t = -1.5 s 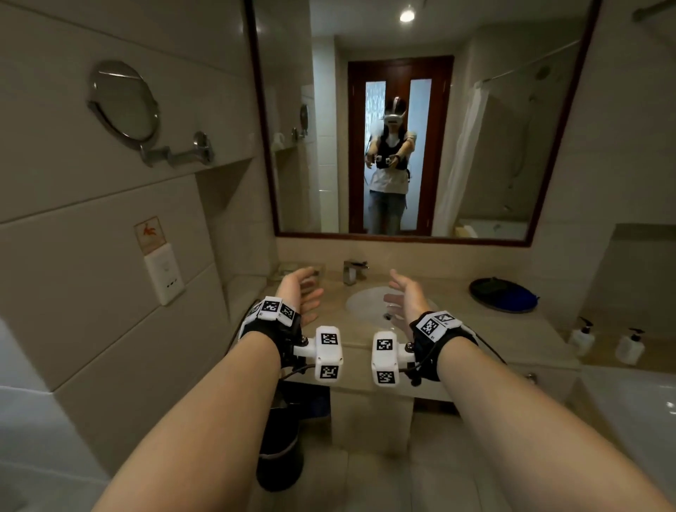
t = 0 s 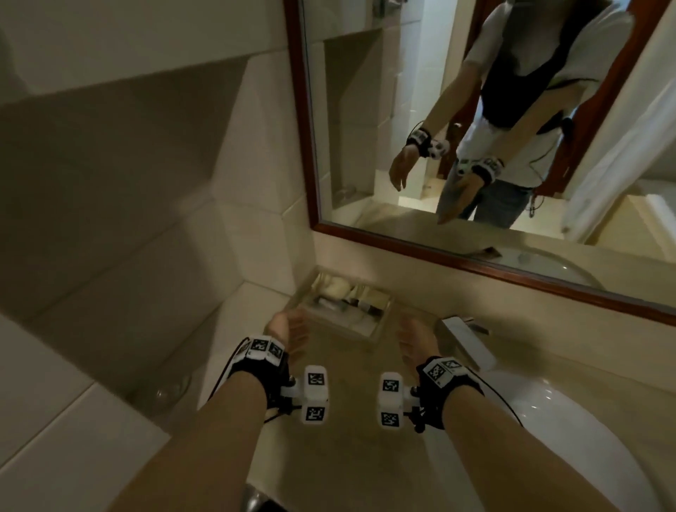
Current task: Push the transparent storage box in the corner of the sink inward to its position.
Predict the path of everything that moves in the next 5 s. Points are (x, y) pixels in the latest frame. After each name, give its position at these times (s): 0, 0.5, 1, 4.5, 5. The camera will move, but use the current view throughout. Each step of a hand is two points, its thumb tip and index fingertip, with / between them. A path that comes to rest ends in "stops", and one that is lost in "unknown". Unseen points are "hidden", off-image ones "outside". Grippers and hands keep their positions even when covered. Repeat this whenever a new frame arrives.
transparent storage box: (344, 303) (344, 303) (341, 307) (249, 339) (252, 341)

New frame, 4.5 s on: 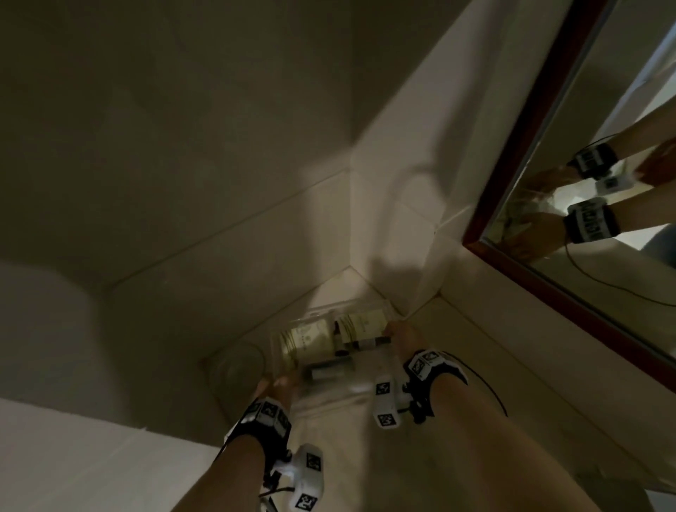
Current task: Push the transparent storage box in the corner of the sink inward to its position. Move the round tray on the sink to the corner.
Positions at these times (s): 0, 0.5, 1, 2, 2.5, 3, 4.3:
transparent storage box: (336, 356) (339, 358) (339, 356) (329, 322) (330, 317) (329, 319) hidden

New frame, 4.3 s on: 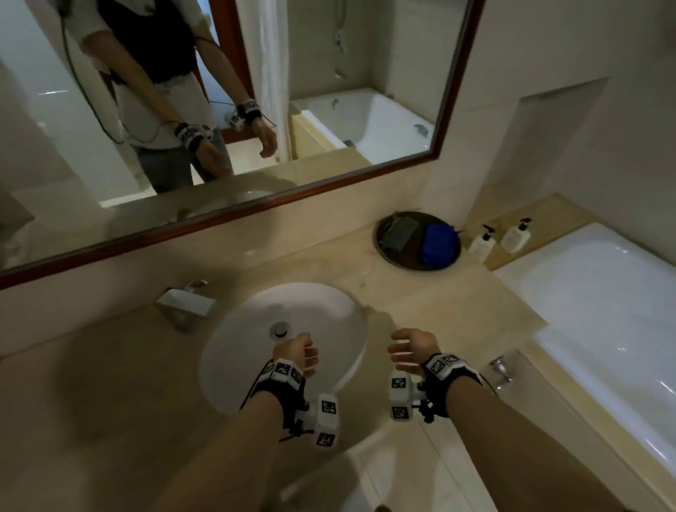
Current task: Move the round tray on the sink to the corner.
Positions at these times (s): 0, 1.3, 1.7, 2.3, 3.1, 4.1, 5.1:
dark round tray: (417, 241) (417, 241) (417, 241) (417, 241) (418, 241) (440, 240) (395, 296)
green cloth: (398, 233) (398, 233) (398, 233) (398, 233) (398, 233) (417, 227) (363, 285)
left hand: (311, 334)/(316, 347) (391, 265)/(392, 271) (404, 268)/(402, 274) (401, 265)/(396, 271) (392, 258)/(384, 262) (406, 250)/(402, 254) (359, 330)/(358, 332)
right hand: (395, 336)/(390, 342) (466, 262)/(461, 267) (475, 243)/(468, 248) (469, 228)/(462, 235) (440, 219)/(439, 222) (465, 218)/(464, 223) (413, 256)/(413, 264)

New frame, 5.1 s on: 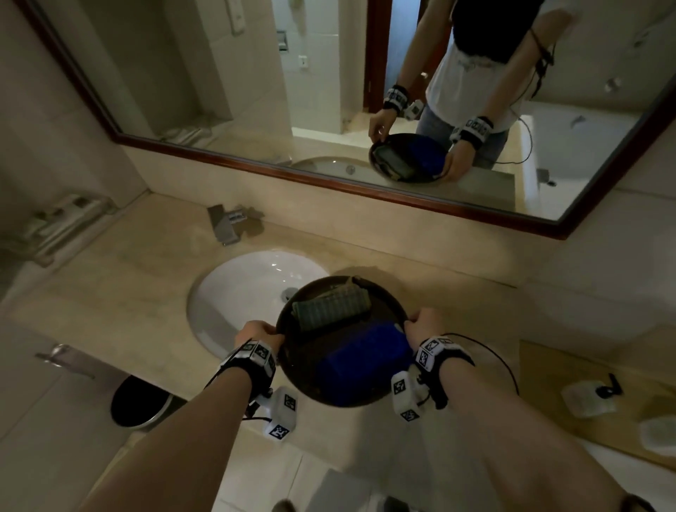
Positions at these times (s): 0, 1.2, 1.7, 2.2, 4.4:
dark round tray: (344, 340) (163, 316) (107, 297) (77, 277) (59, 225)
green cloth: (332, 306) (148, 295) (97, 280) (74, 261) (55, 217)
left hand: (284, 337)/(281, 338) (99, 340)/(101, 343) (43, 322)/(45, 323) (17, 296)/(19, 296) outside
right hand: (409, 322)/(406, 330) (218, 280)/(218, 284) (166, 267)/(162, 270) (130, 247)/(140, 254) (109, 200)/(112, 205)

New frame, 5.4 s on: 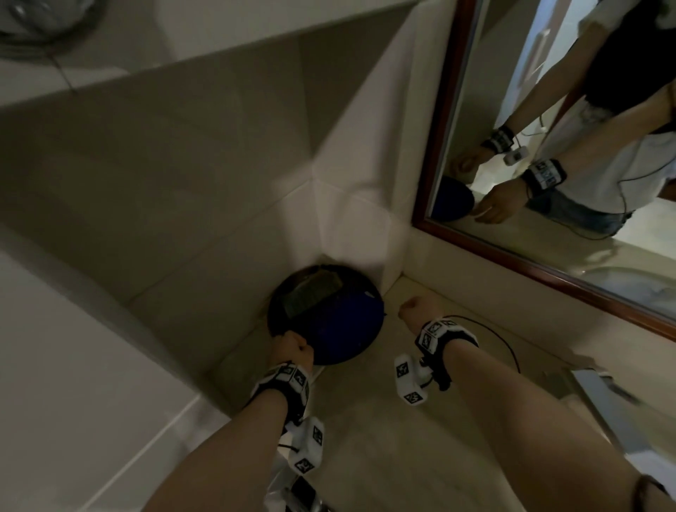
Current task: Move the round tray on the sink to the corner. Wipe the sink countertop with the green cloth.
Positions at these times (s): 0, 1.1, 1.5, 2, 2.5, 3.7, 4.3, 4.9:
green cloth: (313, 292) (313, 292) (314, 290) (315, 292) (360, 312) outside outside outside
left hand: (302, 347)/(305, 347) (299, 306)/(295, 300) (295, 302)/(282, 295) (296, 300)/(288, 299) (341, 321)/(334, 313) outside outside outside
right hand: (408, 311)/(406, 322) (357, 279)/(356, 281) (334, 306)/(344, 297) (340, 274)/(344, 277) (401, 300)/(402, 303) outside unknown

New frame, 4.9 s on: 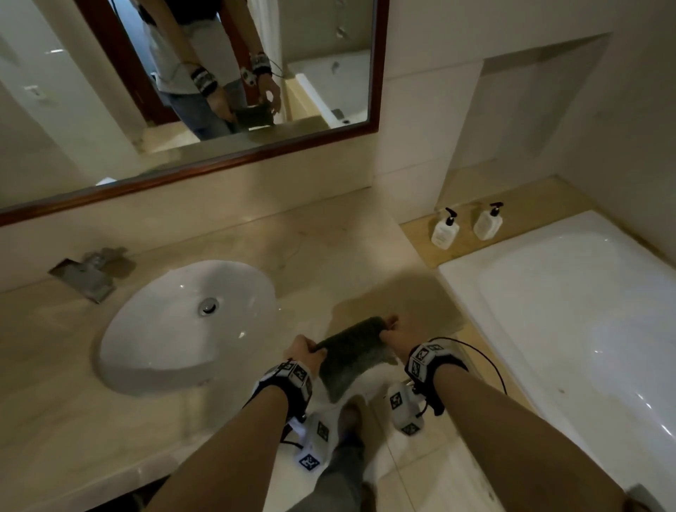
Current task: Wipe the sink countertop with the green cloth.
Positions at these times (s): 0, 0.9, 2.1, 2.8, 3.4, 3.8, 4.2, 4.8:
green cloth: (354, 354) (342, 290) (345, 266) (337, 238) (345, 251) (343, 242) (342, 219) (358, 203)
left hand: (324, 349)/(316, 350) (312, 274)/(307, 277) (361, 262)/(345, 250) (354, 236)/(339, 222) (364, 256)/(349, 241) (360, 245)/(347, 231) (361, 218)/(347, 206) (377, 200)/(363, 188)
right hand: (378, 335)/(380, 331) (360, 271)/(366, 267) (388, 242)/(391, 221) (386, 242)/(391, 223) (387, 243)/(390, 222) (386, 244)/(390, 223) (386, 242)/(390, 225) (385, 237)/(387, 231)

